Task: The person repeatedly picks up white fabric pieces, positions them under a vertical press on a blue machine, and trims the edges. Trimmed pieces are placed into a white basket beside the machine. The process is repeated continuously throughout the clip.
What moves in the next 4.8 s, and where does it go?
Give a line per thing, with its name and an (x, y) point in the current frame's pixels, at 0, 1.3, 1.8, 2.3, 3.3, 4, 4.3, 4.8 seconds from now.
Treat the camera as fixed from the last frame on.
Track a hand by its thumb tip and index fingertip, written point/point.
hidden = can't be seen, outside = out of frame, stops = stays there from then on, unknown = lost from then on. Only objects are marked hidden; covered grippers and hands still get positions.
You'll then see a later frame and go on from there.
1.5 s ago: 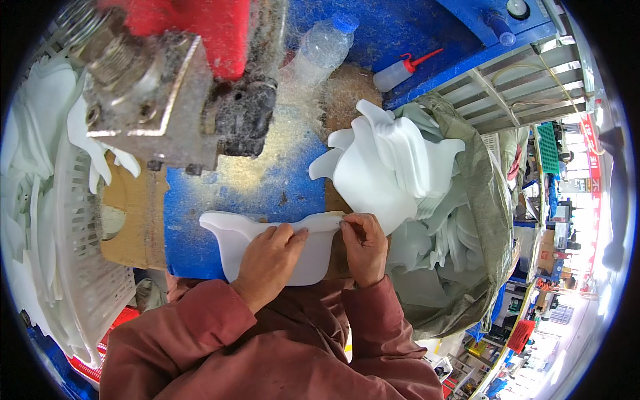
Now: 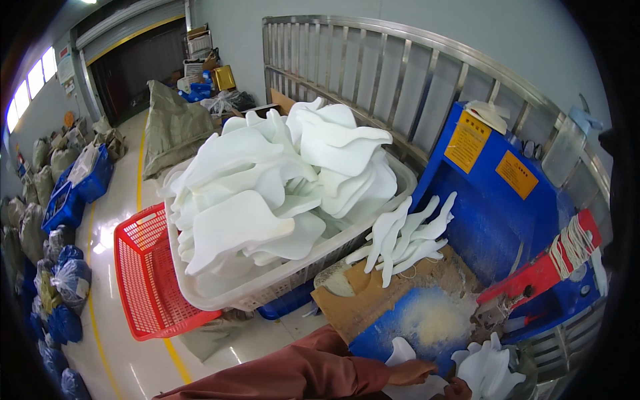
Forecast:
white foam panel: (413, 378) hidden hidden (279, 233) (237, 230) stops
white foam panel: hidden (506, 391) (506, 386) (513, 375) (419, 369) (415, 335) (421, 334) (435, 335)
right hand: (447, 386)/(454, 376) (442, 397)/(448, 389) (483, 388)/(495, 384) (503, 392)/(507, 387) (433, 377)/(435, 367) (435, 338)/(436, 327) (440, 339)/(439, 329) (453, 345)/(454, 334)

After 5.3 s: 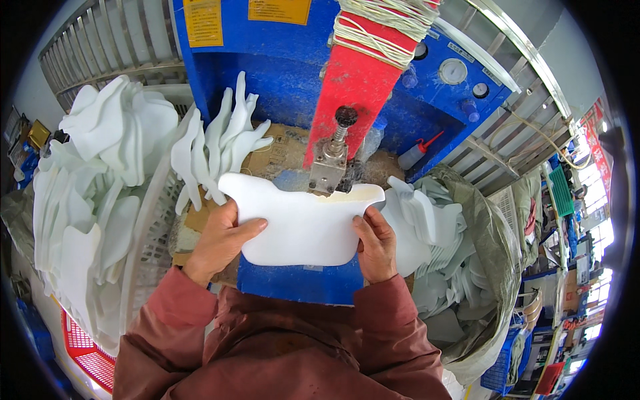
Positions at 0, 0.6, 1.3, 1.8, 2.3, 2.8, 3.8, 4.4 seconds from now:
white foam panel: (300, 226) (305, 213) (324, 226) (339, 233) (354, 241) (368, 250) (332, 278) (320, 280)
white foam strip: hidden (185, 154) (185, 154) (185, 154) (185, 154) (185, 154) (184, 153) (194, 195)
left hand: (263, 223)/(264, 205) (260, 209)/(260, 194) (279, 219)/(281, 202) (296, 228)/(299, 211) (316, 235)/(316, 222) (334, 241)/(317, 243) (196, 179)/(184, 174) (179, 226)/(178, 214)
right hand: (356, 218)/(352, 209) (360, 210)/(354, 200) (380, 224)/(376, 208) (392, 235)/(389, 218) (404, 245)/(402, 229) (414, 256)/(413, 242) (382, 283)/(382, 280) (344, 305)/(344, 290)

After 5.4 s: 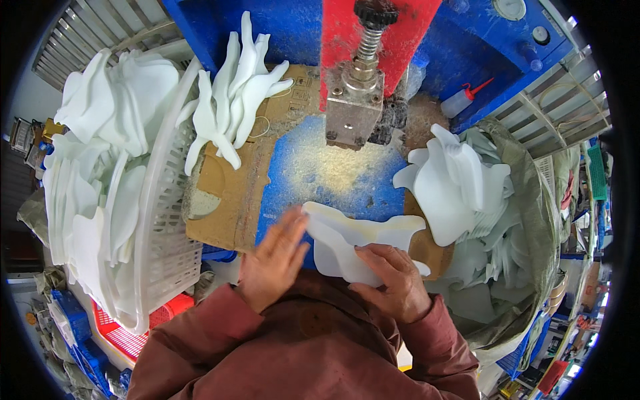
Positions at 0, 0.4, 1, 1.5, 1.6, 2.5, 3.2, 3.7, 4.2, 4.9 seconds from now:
white foam strip: (352, 255) (359, 236) (360, 218) (362, 216) (363, 216) (373, 223) (375, 223) (375, 224) (375, 220) (375, 218)
left hand: (300, 244)/(306, 220) (297, 226)/(298, 213) (299, 214)/(299, 205) (300, 211)/(299, 206) (302, 211)/(300, 206) (340, 226)/(345, 210) (340, 229)/(347, 206) (341, 229)/(347, 207) (372, 247)/(382, 232) (374, 247)/(382, 232)
right hand: (356, 287)/(361, 248) (361, 275)/(360, 239) (358, 258)/(359, 226) (357, 254)/(356, 229) (356, 252)/(355, 229) (362, 254)/(359, 235) (398, 225)/(398, 220) (396, 224)/(396, 217) (411, 231)/(416, 221) (422, 227)/(423, 222)

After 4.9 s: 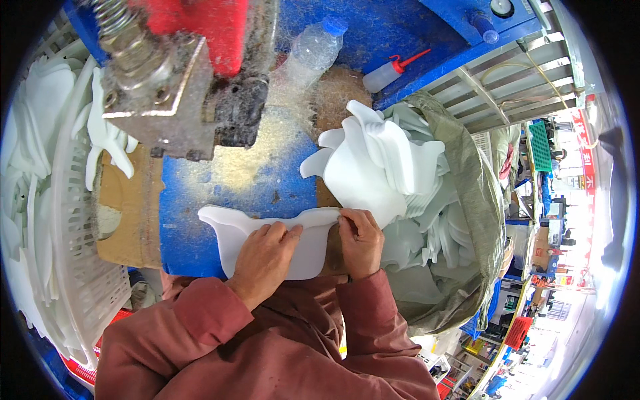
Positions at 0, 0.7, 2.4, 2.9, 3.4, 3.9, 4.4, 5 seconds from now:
white foam panel: (272, 247) (273, 246) (177, 294) hidden hidden hidden hidden hidden
white foam panel: hidden hidden hidden (433, 179) (421, 162) (506, 181) (236, 279) (137, 259)
left hand: (290, 245)/(297, 228) (289, 245)/(297, 228) (236, 264)/(245, 244) unknown
right hand: (344, 218)/(343, 212) (339, 215)/(340, 211) (299, 297)/(290, 279) (360, 200)/(380, 171) (394, 177)/(402, 166) (511, 228)/(507, 218) (316, 278)/(302, 257) (220, 203)/(221, 178)

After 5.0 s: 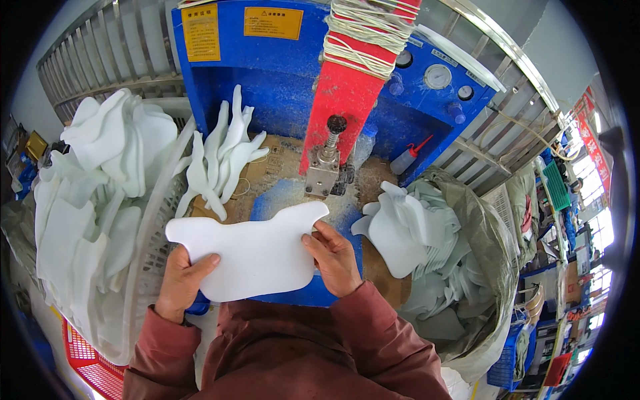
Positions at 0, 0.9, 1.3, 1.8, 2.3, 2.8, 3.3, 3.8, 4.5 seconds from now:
white foam panel: (252, 257) (270, 242) (286, 235) (309, 226) (297, 221) (315, 232) (332, 237) (346, 246) (362, 257)
left hand: (216, 259)/(215, 236) (233, 241)/(235, 221) (251, 233)/(251, 219) (276, 224)/(276, 221) (254, 215)/(254, 204) (274, 222)/(275, 210) (293, 227)/(295, 210) (310, 236)/(312, 221) (328, 247)/(320, 247)
right hand: (305, 238)/(303, 225) (324, 230)/(323, 213) (339, 226)/(337, 214) (363, 219)/(362, 205) (350, 214)/(347, 203) (371, 226)/(368, 212) (385, 232)/(382, 217) (397, 244)/(394, 230) (409, 259)/(408, 247)

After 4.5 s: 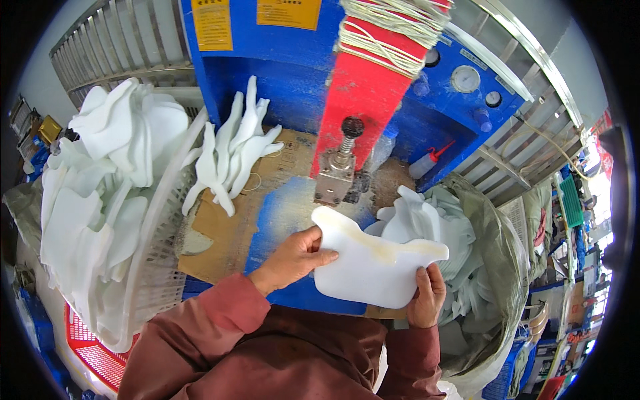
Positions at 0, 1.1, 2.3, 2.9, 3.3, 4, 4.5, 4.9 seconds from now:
white foam panel: (372, 265) (342, 272) (334, 288) (329, 285) (334, 288) (328, 289) stops
white foam strip: (208, 168) (208, 168) (204, 156) (299, 296) (325, 302) (330, 284) stops
left hand: (337, 253)/(329, 252) (291, 257)/(299, 242) (203, 171)/(187, 149) (304, 327)/(326, 314) (295, 313)/(310, 298) (278, 264)/(279, 254) (279, 259)/(282, 249) (281, 258)/(280, 252)
right hand: (420, 271)/(420, 257) (392, 272)/(387, 260) (371, 300)/(371, 291) (319, 326)/(325, 303) (339, 331)/(338, 300) (340, 305)/(336, 277) (338, 300)/(335, 275) (338, 298)/(331, 277)

